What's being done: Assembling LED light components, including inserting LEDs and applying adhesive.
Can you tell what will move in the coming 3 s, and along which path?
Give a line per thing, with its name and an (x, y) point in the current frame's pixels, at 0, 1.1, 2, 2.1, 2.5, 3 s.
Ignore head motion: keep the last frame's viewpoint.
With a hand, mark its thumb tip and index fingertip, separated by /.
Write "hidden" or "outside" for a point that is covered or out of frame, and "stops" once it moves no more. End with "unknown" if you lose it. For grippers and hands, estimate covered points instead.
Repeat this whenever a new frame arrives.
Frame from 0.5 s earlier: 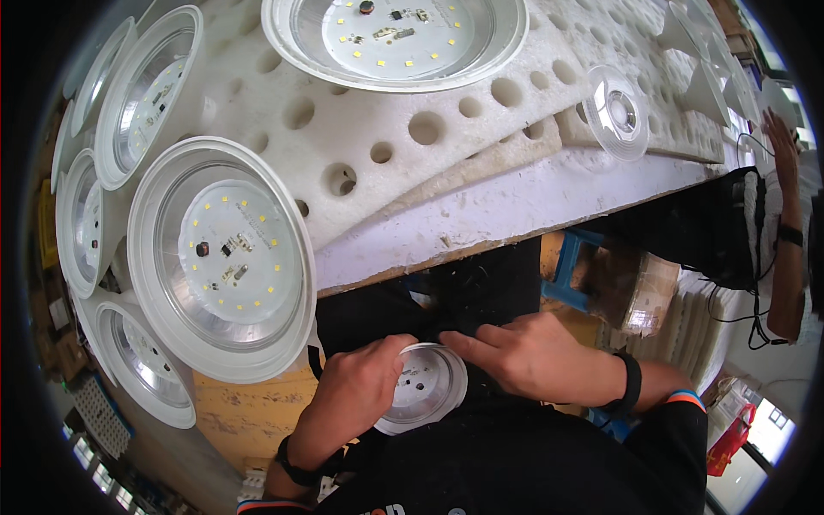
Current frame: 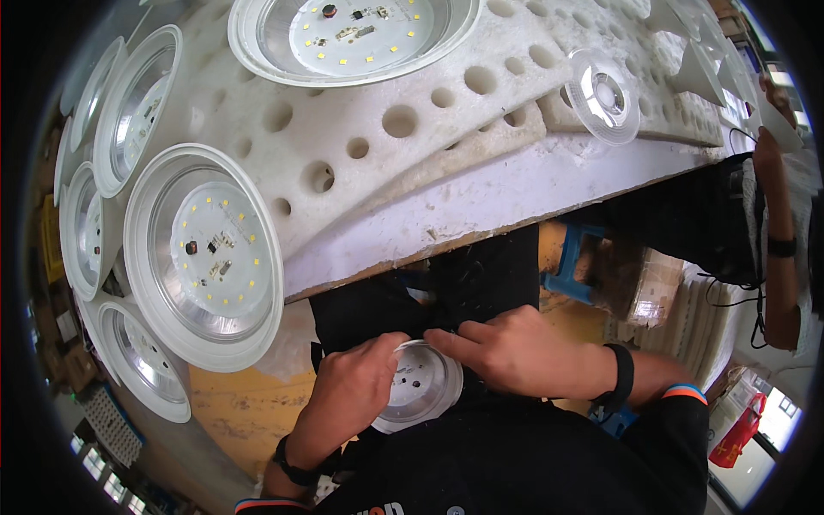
right hand: (478, 357)/(443, 331) (474, 368)/(453, 347) (446, 362)/(430, 348) (443, 362)/(428, 348) (441, 361)/(435, 341) (452, 353)/(437, 324)

